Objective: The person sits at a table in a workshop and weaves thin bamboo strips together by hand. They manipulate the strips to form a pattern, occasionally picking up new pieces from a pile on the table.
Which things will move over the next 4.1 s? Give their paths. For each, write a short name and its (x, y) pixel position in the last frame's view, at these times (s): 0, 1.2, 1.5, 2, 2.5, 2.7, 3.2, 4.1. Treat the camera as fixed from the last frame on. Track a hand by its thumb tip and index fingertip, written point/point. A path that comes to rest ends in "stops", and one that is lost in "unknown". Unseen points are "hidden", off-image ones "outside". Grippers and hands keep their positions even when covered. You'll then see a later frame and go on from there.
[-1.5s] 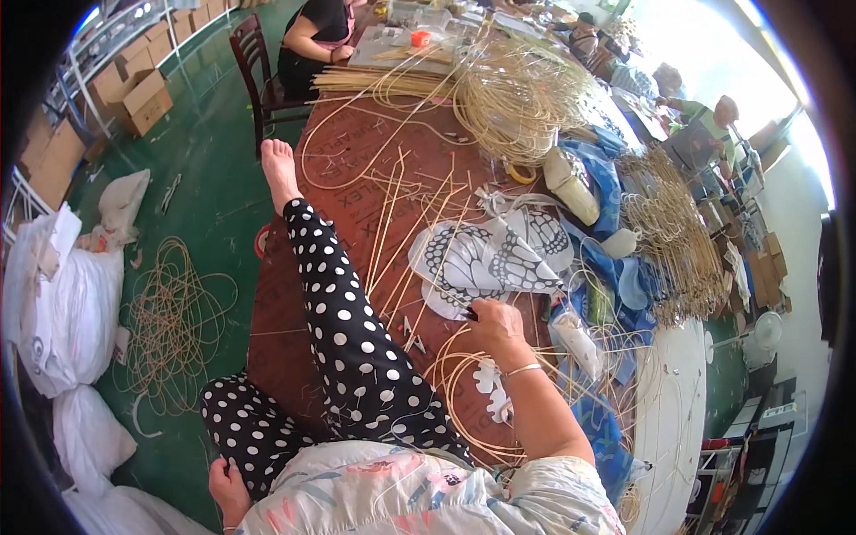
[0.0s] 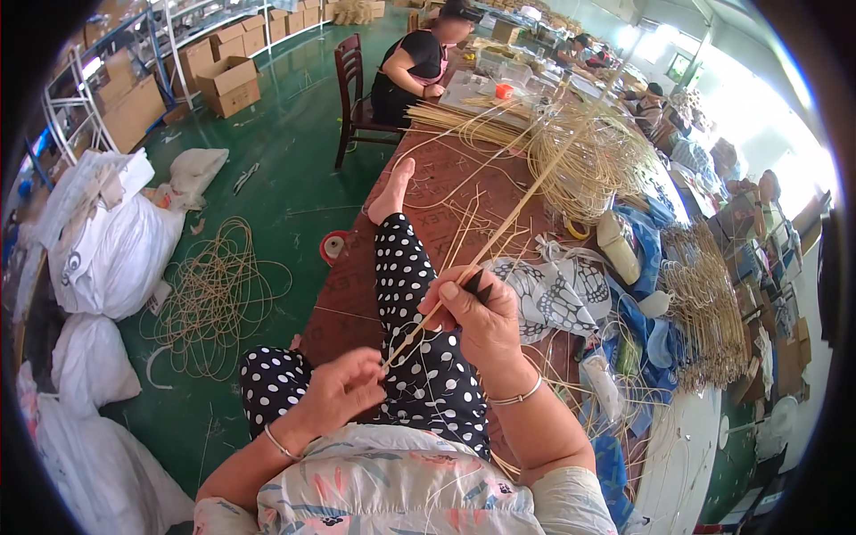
tied bamboo strip frame: (492, 241) (439, 205) (438, 188) (442, 189) (418, 209) (423, 226) (418, 320) (290, 394)
left hand: (380, 377)/(383, 367) (342, 291)/(327, 243) (416, 196)/(414, 161) (438, 188)/(449, 173) (411, 232)/(423, 228) (405, 240)/(420, 236) (425, 410)/(423, 407) (452, 530)/(456, 522)
right hand: (445, 287)/(434, 286) (342, 332)/(338, 327) (329, 351)/(326, 346) (317, 363)/(314, 359) (317, 366)/(315, 361) (316, 372)/(315, 365) (402, 359)/(393, 356) (546, 527)/(505, 531)

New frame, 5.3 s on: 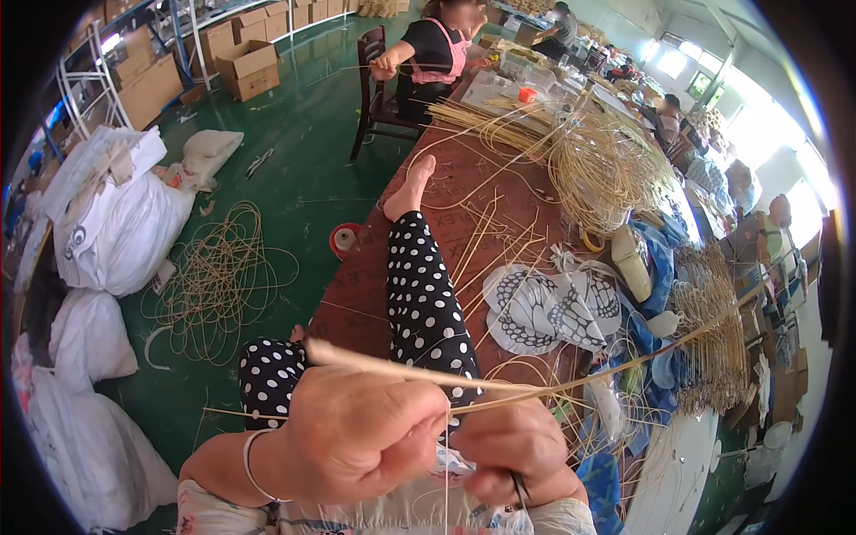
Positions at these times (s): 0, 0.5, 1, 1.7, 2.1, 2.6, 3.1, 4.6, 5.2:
tied bamboo strip frame: (455, 407) (464, 419) (436, 391) (324, 291) (442, 446) (409, 336) (426, 446) (396, 327) (415, 354)
small black thread snips: (516, 484) (496, 392) (474, 364) (447, 452) hidden hidden hidden (442, 355) (504, 356)
thin white binding string: (447, 468) (447, 476) (424, 462) (448, 482) (468, 496) (404, 424) (469, 479) (387, 438) (417, 383)
left hand: (426, 416)/(438, 411) (433, 425)/(440, 420) (410, 399)/(422, 387) (279, 324)/(282, 306) (405, 449)/(410, 432) (388, 346)/(393, 334) (371, 439)/(389, 427) (384, 373)/(382, 342) (395, 375)/(397, 359)
right hand: (456, 469)/(468, 436) (449, 413)/(439, 408) (457, 383)/(441, 384) (432, 471)/(434, 464) outside/(473, 516) (394, 350)/(396, 345) (556, 531)/outside (411, 368)/(440, 328) (497, 353)/(465, 350)

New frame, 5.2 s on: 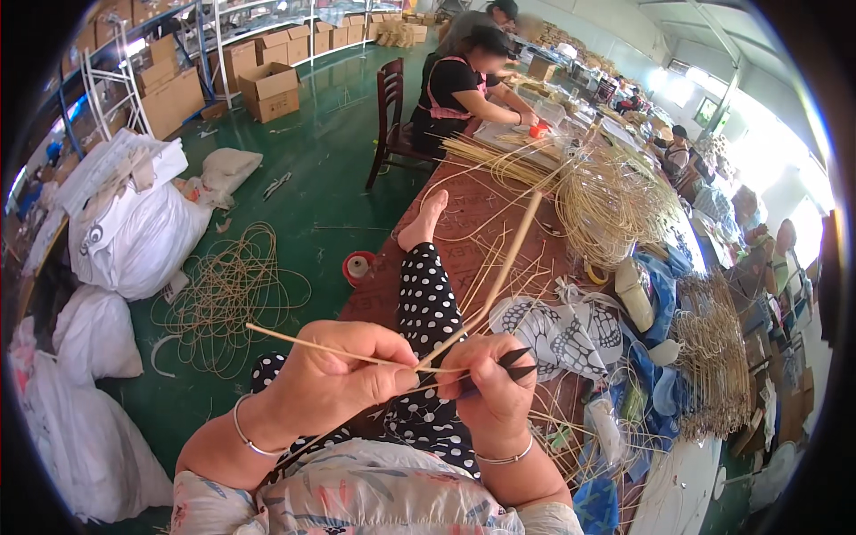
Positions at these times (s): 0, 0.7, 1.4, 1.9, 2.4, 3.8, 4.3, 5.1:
tied bamboo strip frame: (425, 362) (426, 426) (414, 388) (414, 413) (415, 420) (415, 425) (429, 428) (440, 407)
small black thread snips: (503, 368) (473, 394) (444, 417) (490, 449) (463, 395) hidden hidden hidden
thin white binding string: (425, 388) (429, 482) (411, 460) (403, 461) (401, 481) (402, 471) (416, 478) (427, 451)
left hand: (407, 378)/(409, 367) (416, 436)/(413, 428) (399, 398)/(398, 387) (401, 423)/(403, 413) (398, 428)/(401, 419) (399, 433)/(401, 425) (412, 436)/(419, 432) (426, 415)/(429, 409)
right hand: (496, 364)/(469, 363) (430, 415)/(434, 414) (416, 414)/(419, 398) (464, 453)/(465, 419) (459, 424)/(444, 395) (473, 484)/(455, 435) (432, 416)/(426, 401) (442, 398)/(440, 392)

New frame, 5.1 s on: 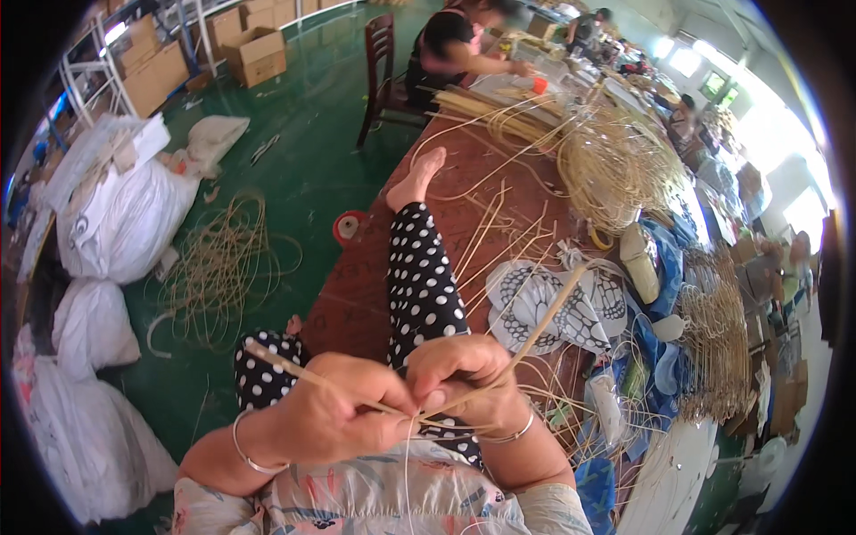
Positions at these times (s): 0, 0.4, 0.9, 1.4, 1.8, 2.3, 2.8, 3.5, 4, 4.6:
tied bamboo strip frame: (421, 416) (421, 403) (447, 368) (376, 326) (234, 292) (419, 428) (397, 394) (412, 481) (389, 409) (387, 387)
small black thread snips: hidden hidden hidden hidden hidden hidden (421, 347) (422, 358) (422, 365) (430, 408)
thin white binding string: (407, 468) (421, 442) (441, 398) (417, 366) (254, 412) (462, 472) (404, 464) (463, 504) (401, 470) (394, 432)
left hand: (405, 426)/(408, 418) (414, 404)/(415, 398) (437, 373)/(438, 367) (361, 336)/(357, 330) (212, 326)/(210, 328) (401, 437)/(393, 418) (384, 409)/(379, 392) (379, 475)/(382, 469) (362, 412)/(371, 405) (389, 429)/(376, 397)
right hand: (423, 407)/(421, 398) (415, 393)/(417, 392) (450, 343)/(444, 341) (646, 473)/(615, 490) (550, 481)/(540, 469) (488, 524)/(465, 511) (396, 399)/(396, 393) outside (396, 409)/(394, 403) (432, 408)/(453, 382)

